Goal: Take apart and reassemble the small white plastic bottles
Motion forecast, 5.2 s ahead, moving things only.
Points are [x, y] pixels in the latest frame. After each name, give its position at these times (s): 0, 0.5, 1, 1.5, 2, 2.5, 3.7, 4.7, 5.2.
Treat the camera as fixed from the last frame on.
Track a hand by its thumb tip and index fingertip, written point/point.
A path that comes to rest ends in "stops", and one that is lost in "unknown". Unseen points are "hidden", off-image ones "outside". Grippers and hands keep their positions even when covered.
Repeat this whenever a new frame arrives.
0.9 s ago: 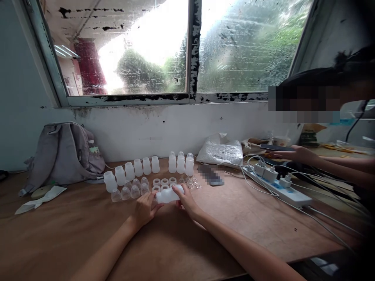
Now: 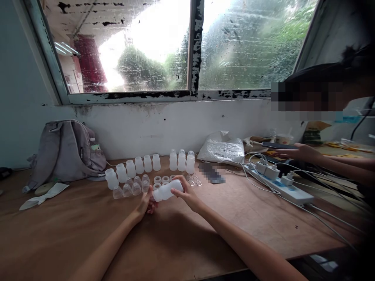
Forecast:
white plastic bottle body: [171, 189] [173, 188] [178, 180] [167, 186] [167, 188] [164, 161] stops
white screw ring: [158, 195] [161, 192] [162, 204] [162, 204] [162, 204] [162, 204] [163, 218] [166, 202] [188, 203]
clear silicone nipple: [152, 197] [155, 195] [164, 211] [164, 211] [164, 211] [164, 211] [168, 211] [167, 198] [184, 183]
left hand: [152, 187]/[160, 199] [153, 189]/[151, 199] [158, 194]/[155, 201] [155, 190]/[155, 185] [157, 180]/[159, 181] [163, 157]/[163, 156] [168, 169]/[170, 168] [166, 207]/[166, 203] [164, 208]/[168, 203]
right hand: [173, 189]/[174, 181] [177, 182]/[178, 180] [184, 176]/[177, 182] [174, 195]/[170, 184] [173, 199]/[165, 192] [179, 190]/[171, 178] [164, 221]/[161, 209] [173, 200]/[170, 197] [187, 185]/[187, 184]

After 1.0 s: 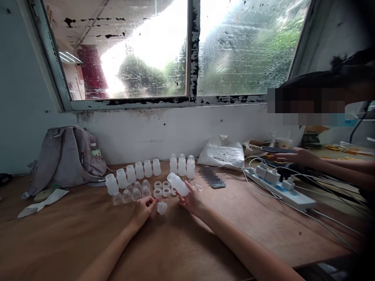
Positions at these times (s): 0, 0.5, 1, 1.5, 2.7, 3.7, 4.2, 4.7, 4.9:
white plastic bottle body: [179, 185] [168, 192] [167, 193] [165, 166] stops
white screw ring: [162, 208] [162, 208] [162, 208] [162, 208] [164, 224] [166, 207] [189, 209] [183, 212] [166, 206]
clear silicone nipple: [161, 212] [161, 212] [161, 212] [161, 212] [169, 217] [167, 203] [184, 189] [187, 192] [187, 193]
left hand: [158, 199]/[155, 207] [155, 195]/[155, 190] [158, 185]/[159, 186] [163, 161]/[164, 161] [168, 174]/[170, 173] [166, 213]/[166, 209] [164, 214]/[169, 209] [185, 218]/[185, 212] [169, 209]/[168, 207]
right hand: [185, 181]/[178, 187] [174, 201]/[170, 190] [174, 205]/[166, 197] [180, 196]/[172, 183] [165, 228]/[161, 216] [174, 206]/[170, 203] [188, 191]/[187, 189] [188, 195]/[187, 191] [188, 195]/[187, 192]

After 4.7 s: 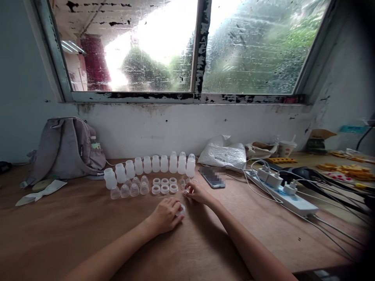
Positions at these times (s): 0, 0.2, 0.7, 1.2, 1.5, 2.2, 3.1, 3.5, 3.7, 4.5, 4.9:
white screw ring: [181, 210] [164, 204] [155, 199] stops
white plastic bottle body: [173, 165] [173, 165] [173, 165] [173, 165] [174, 166] [176, 187] [172, 205] [174, 202] [176, 199] [180, 194] [201, 175]
clear dome cap: [173, 155] [173, 155] [173, 155] [173, 155] [174, 154] [158, 186] [156, 212] [158, 208] [160, 206] [162, 204] [148, 195]
white screw ring: [173, 158] [173, 158] [173, 158] [173, 158] [175, 158] [164, 186] [161, 210] [163, 206] [166, 204] [168, 200] [190, 172]
left hand: [182, 217]/[183, 211] [166, 207]/[166, 205] [156, 202]/[153, 196] [165, 181]/[165, 177] [175, 156]/[173, 151] [158, 184]/[157, 181] [163, 219]/[158, 210] [163, 215]/[160, 206] [166, 213]/[163, 202] [168, 211]/[166, 198] [153, 203]/[149, 189]
right hand: [187, 194]/[185, 190] [187, 194]/[186, 190] [187, 194]/[186, 189] [188, 188]/[185, 186] [188, 192]/[185, 190] [180, 183]/[179, 179] [176, 192]/[176, 198] [179, 192]/[179, 196] [182, 188]/[181, 193] [185, 182]/[184, 185] [209, 168]/[204, 175]

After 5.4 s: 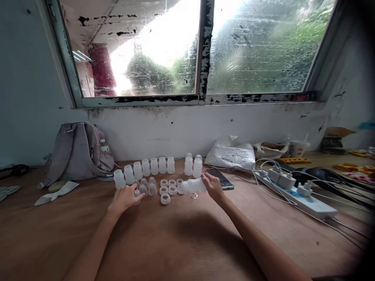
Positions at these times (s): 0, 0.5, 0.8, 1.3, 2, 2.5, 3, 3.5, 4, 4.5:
white plastic bottle body: [197, 185] [193, 187] [179, 203] [173, 205] [170, 211] [179, 196] [178, 196] [182, 184] [182, 194] [180, 196]
white screw ring: [186, 187] [182, 188] [168, 207] [162, 208] [157, 214] [166, 198] [165, 198] [163, 205] [158, 213] [159, 213]
clear silicone nipple: [179, 188] [176, 189] hidden hidden hidden [160, 199] [158, 198] [161, 202] [158, 207] [159, 208]
left hand: [144, 194]/[136, 192] [146, 190]/[144, 187] [175, 215]/[172, 198] [165, 208]/[162, 206] [163, 222]/[164, 217] [162, 199]/[161, 203] [158, 195]/[154, 208] [159, 197]/[156, 210] [162, 202]/[154, 209] [162, 203]/[154, 209]
right hand: [202, 175]/[204, 184] [200, 177]/[199, 184] [186, 191]/[184, 194] [175, 200]/[175, 195] [173, 215]/[172, 202] [182, 187]/[182, 193] [181, 187]/[182, 195] [186, 186]/[182, 186] [178, 201]/[178, 190] [182, 206]/[179, 188]

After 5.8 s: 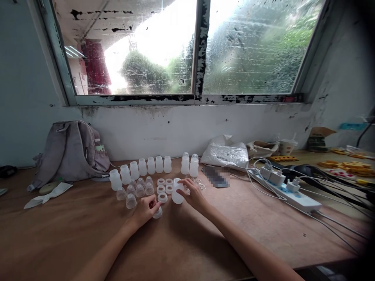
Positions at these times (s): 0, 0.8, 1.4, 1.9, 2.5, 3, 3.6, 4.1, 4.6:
white plastic bottle body: [178, 192] [180, 167] [176, 165] stops
white screw ring: [158, 212] [160, 212] [161, 206] [162, 203] [166, 209] [173, 198] stops
clear silicone nipple: [158, 207] [158, 207] [159, 202] [159, 201] [164, 207] [163, 204] [165, 209] [197, 183] [198, 190]
left hand: [161, 202]/[153, 208] [163, 206]/[156, 208] [163, 207]/[161, 201] [162, 203]/[162, 199] [161, 205]/[164, 206] [164, 208]/[165, 202] [159, 201]/[163, 197] [160, 204]/[164, 199] [160, 206]/[165, 201]
right hand: [179, 190]/[177, 183] [180, 171]/[178, 163] [175, 166]/[175, 160] [175, 169]/[174, 163] [169, 215]/[165, 201] [174, 203]/[173, 192] [169, 214]/[165, 208] [198, 185]/[198, 184] [199, 192]/[198, 189]

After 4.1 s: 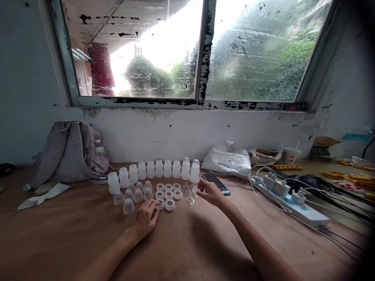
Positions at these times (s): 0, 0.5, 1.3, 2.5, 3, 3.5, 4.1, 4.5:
clear silicone nipple: [198, 190] [198, 197] [199, 198] [199, 198] [199, 198] [199, 198] hidden hidden
white plastic bottle with nipple: [186, 170] [186, 170] [185, 170] [172, 214] [176, 219] [174, 218] [182, 203] [181, 204]
clear dome cap: [186, 160] [186, 160] [186, 160] [160, 208] [163, 217] [160, 215] [140, 194] [144, 205]
left hand: [158, 210]/[162, 206] [158, 213]/[164, 208] [158, 213]/[164, 208] [162, 215]/[168, 207] [166, 227]/[169, 211] [164, 219]/[164, 213] [143, 196]/[143, 187] [147, 209]/[148, 201]
right hand: [198, 192]/[198, 191] [199, 199]/[198, 196] [186, 162]/[187, 158] [169, 227]/[164, 203] [175, 233]/[167, 215] [173, 232]/[164, 212] [178, 211]/[175, 193] [177, 212]/[173, 195]

